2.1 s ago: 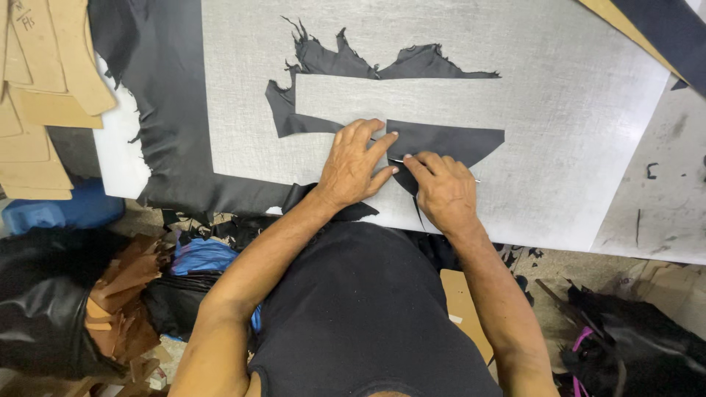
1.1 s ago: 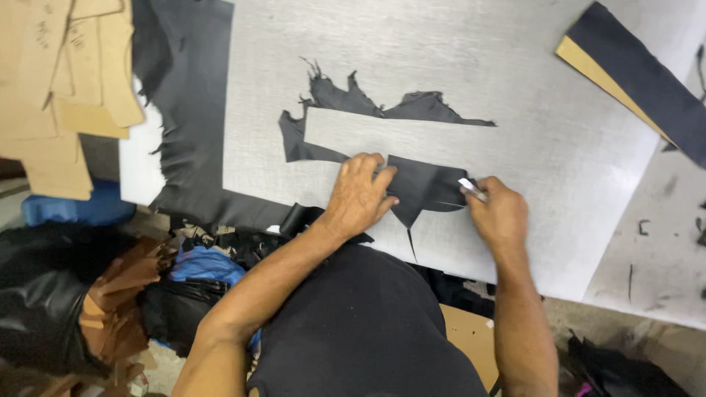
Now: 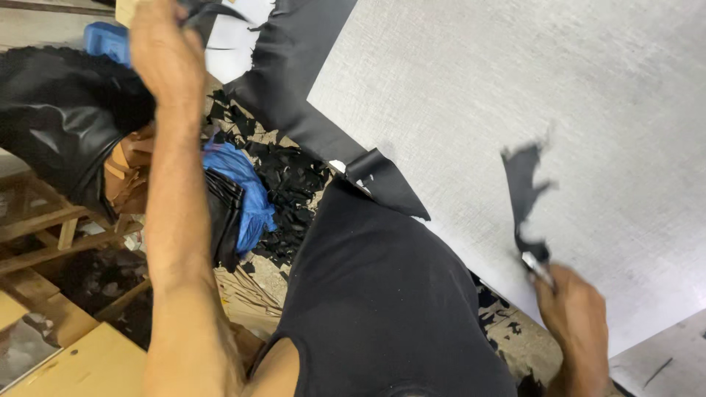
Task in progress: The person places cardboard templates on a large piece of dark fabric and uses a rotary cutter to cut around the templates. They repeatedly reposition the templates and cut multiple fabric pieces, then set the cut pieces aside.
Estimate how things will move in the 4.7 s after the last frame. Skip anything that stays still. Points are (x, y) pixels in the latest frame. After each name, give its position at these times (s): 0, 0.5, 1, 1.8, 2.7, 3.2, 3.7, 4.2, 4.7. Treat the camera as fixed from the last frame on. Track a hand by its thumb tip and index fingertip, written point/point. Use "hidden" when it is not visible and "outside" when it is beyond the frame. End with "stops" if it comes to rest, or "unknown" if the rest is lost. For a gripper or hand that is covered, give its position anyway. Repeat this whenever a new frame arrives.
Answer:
metal cutting knife: (537, 269) (417, 218) (420, 223) (383, 2) (623, 290) (587, 255) (628, 291) (664, 325) (599, 175)
large black leather piece: (289, 66) (309, 63) (312, 60) (301, 69) (456, 112) (432, 88) (461, 111) stops
left hand: (178, 33)/(180, 8) (293, 69)/(276, 62) outside (234, 153)/(226, 143) (394, 51)/(384, 30) (403, 116)/(420, 60) (471, 197)/(508, 142) (519, 224)/(563, 178) (519, 225)/(559, 178)
right hand: (536, 278)/(538, 280) (419, 218)/(429, 215) (415, 215)/(427, 217) (371, 25)/outside (615, 265)/(634, 273) (591, 253)/(603, 251) (623, 278)/(645, 286) (652, 291)/(681, 308) (598, 180)/(604, 181)

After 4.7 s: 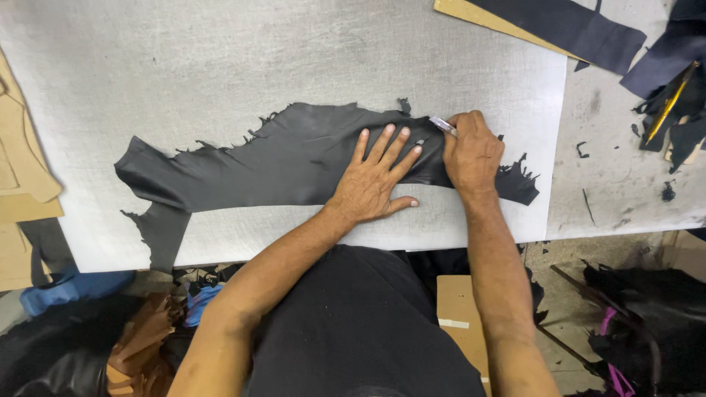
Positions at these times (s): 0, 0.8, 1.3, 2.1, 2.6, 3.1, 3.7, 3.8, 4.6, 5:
metal cutting knife: (445, 126) (546, 212) (538, 207) (526, 210) (531, 200) (528, 207) (488, 207) (454, 206) (476, 200) (486, 198)
long yellow cardboard template: (502, 26) (502, 26) (502, 26) (502, 26) (519, 31) (482, 41) (393, 164) (390, 160) (393, 155) (396, 152)
large black leather piece: (309, 154) (325, 156) (327, 154) (334, 154) (328, 171) stops
black leather strip: (557, 24) (557, 24) (557, 24) (557, 24) (557, 24) (442, 37) (510, 60) stops
left hand: (421, 208)/(419, 151) (445, 227)/(460, 160) (467, 256)/(495, 188) (327, 155)/(313, 96) (444, 22)/outside (398, 25)/(408, 20) (296, 158)/(309, 142) (296, 154)/(310, 138) (293, 152)/(299, 139) (302, 147)/(309, 132)
right hand: (447, 129)/(452, 127) (530, 204)/(533, 215) (531, 196)/(534, 208) (525, 195)/(530, 204) (528, 191)/(532, 197) (524, 192)/(528, 201) (490, 194)/(498, 186) (463, 200)/(470, 189) (468, 192)/(477, 176) (477, 189)/(486, 174)

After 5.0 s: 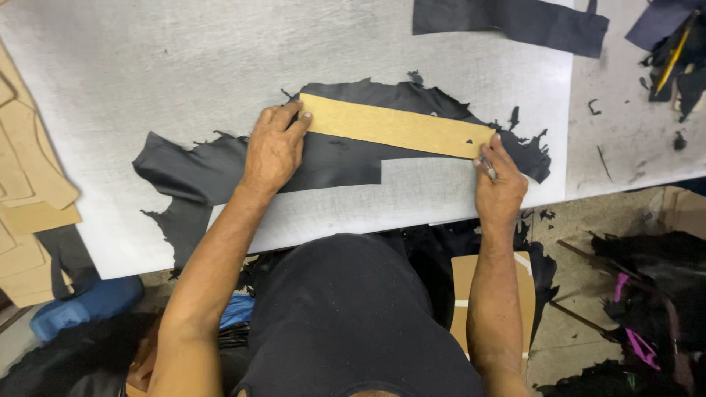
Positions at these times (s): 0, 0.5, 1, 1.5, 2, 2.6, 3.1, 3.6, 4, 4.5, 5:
metal cutting knife: (489, 169) (493, 175) (319, 106) (420, 127) (539, 165) (483, 198) (471, 228) (309, 149) (309, 154) (378, 161) (450, 170)
small frayed black leather offcut: hidden hidden hidden hidden hidden (522, 169) (462, 316) hidden hidden hidden hidden
left hand: (302, 129)/(308, 113) (305, 140)/(309, 117) (363, 190)/(353, 141) (360, 182)/(361, 141) (394, 185)/(392, 146) (463, 189)/(483, 156) (427, 154)/(440, 147) (360, 125)/(369, 127) (360, 128)/(376, 132) (351, 130)/(390, 137) (323, 123)/(375, 128)
right hand: (479, 161)/(487, 145) (484, 164)/(496, 147) (335, 112)/(321, 100) (439, 142)/(425, 124) (534, 171)/(539, 163) (478, 206)/(483, 197) (486, 234)/(492, 230) (305, 154)/(312, 143) (303, 155)/(309, 155) (318, 155)/(307, 141) (468, 175)/(451, 166)

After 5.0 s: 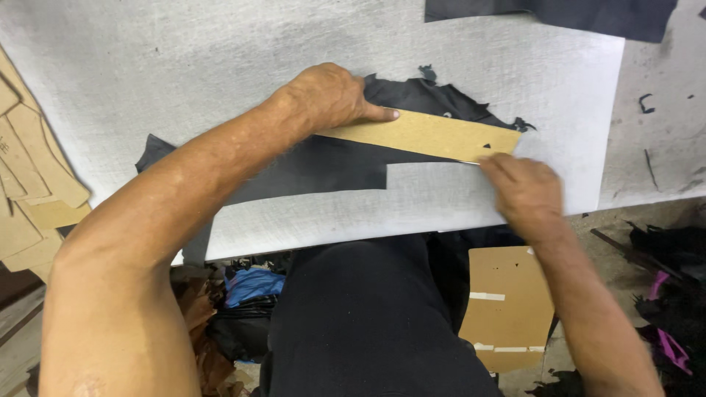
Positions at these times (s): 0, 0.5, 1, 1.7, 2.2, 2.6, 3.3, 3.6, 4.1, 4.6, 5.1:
metal cutting knife: (477, 163) (491, 155) (583, 150) (461, 127) (534, 161) (405, 157) outside outside outside (407, 154) (311, 203)
long yellow cardboard template: (417, 133) (382, 19) (298, 10) (298, 10) (298, 10) (298, 10) outside outside outside (290, 82) (248, 194)
large black leather piece: (320, 165) (320, 165) (320, 165) (320, 165) (261, 165) (226, 195) (128, 260) (128, 260) (173, 219) (221, 169) (231, 163)
black leather strip: hidden (390, 133) (482, 130) outside stops
narrow ragged black leather offcut: hidden hidden (356, 111) (356, 111) (479, 124) (447, 191) stops
left hand: (333, 115)/(392, 118) (284, 80)/(300, 57) (403, 152)/(400, 140) (228, 96)/(217, 81) (166, 227)/(153, 222) (182, 243)/(174, 253) (199, 245)/(193, 252) (234, 248)/(227, 238) (186, 250)/(169, 253) (204, 223)/(192, 229) (190, 228)/(177, 215)
right hand: (497, 169)/(478, 159) (479, 157)/(500, 150) (563, 134)/(574, 135) (457, 121)/(468, 98) (524, 179)/(535, 176) (395, 166)/(412, 155) outside outside outside (388, 128)/(374, 109) (316, 199)/(300, 179)

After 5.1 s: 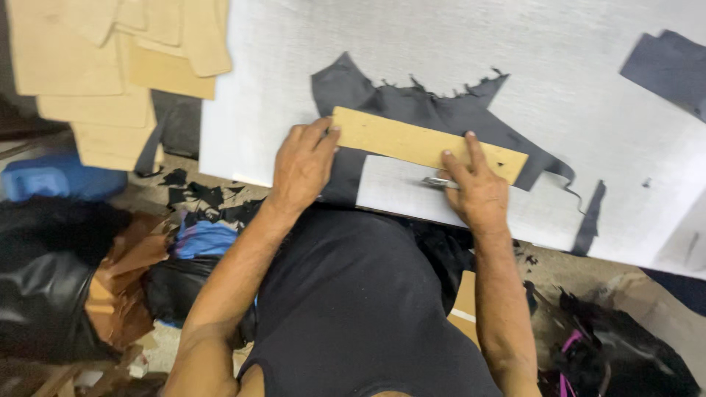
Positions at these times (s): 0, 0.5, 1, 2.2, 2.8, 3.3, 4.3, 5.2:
metal cutting knife: (440, 183) (493, 200) (497, 197) (410, 128) (382, 116) (534, 191) (408, 202) (332, 150)
left hand: (334, 149)/(336, 129) (332, 144)/(335, 128) (328, 142)/(338, 124) (373, 181)/(361, 133) (374, 185)/(382, 140) (389, 191)/(399, 150) (383, 137)/(383, 132) (378, 127)/(398, 131)
right hand: (444, 182)/(446, 157) (497, 194)/(507, 183) (506, 189)/(509, 176) (431, 147)/(426, 130) (409, 142)/(394, 116) (528, 199)/(531, 190) (405, 218)/(413, 209) (324, 144)/(331, 144)

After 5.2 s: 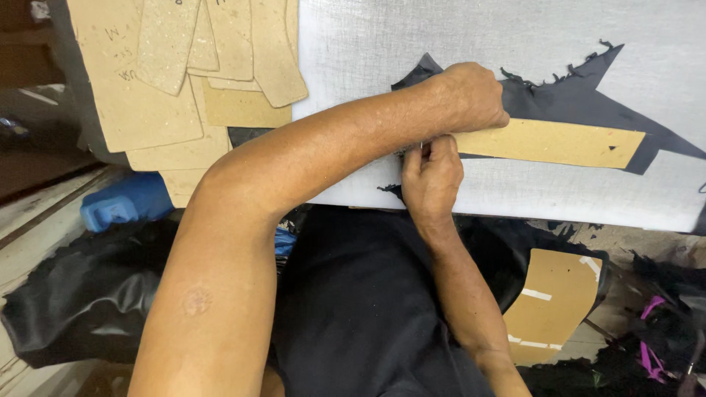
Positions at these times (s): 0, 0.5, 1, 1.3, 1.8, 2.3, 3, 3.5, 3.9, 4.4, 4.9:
metal cutting knife: (426, 148) (421, 170) (549, 167) (618, 165) (603, 137) (699, 146) outside (601, 105) outside (610, 284) (657, 158)
long yellow cardboard template: (541, 142) (541, 142) (541, 142) (541, 142) outside outside stops
large black leather piece: (529, 105) (529, 105) (529, 105) (529, 105) (529, 105) (529, 105) (529, 105) (486, 77) (597, 98) (546, 65) (515, 68)
black leather strip: hidden hidden hidden hidden (519, 111) (629, 127) outside stops
angular black leather scrap: hidden hidden hidden hidden hidden hidden hidden hidden (660, 144) (586, 227) hidden
left hand: (460, 114)/(481, 115) (457, 124)/(497, 120) (444, 129)/(489, 117) (422, 114)/(471, 109) (396, 31)/(419, 10) (552, 136)/(548, 122) (602, 29)/(599, 11) (400, 175)/(380, 171) (533, 78)/(514, 68) (454, 79)/(438, 61) (422, 133)/(408, 124)
right hand: (417, 143)/(423, 142) (428, 181)/(431, 169) (460, 164)/(447, 146) (625, 164)/(617, 161) (595, 144)/(618, 132) (678, 137)/(693, 134) outside (596, 108)/(625, 93) (681, 122)/(703, 118) (605, 292)/(609, 294) (643, 160)/(653, 151)

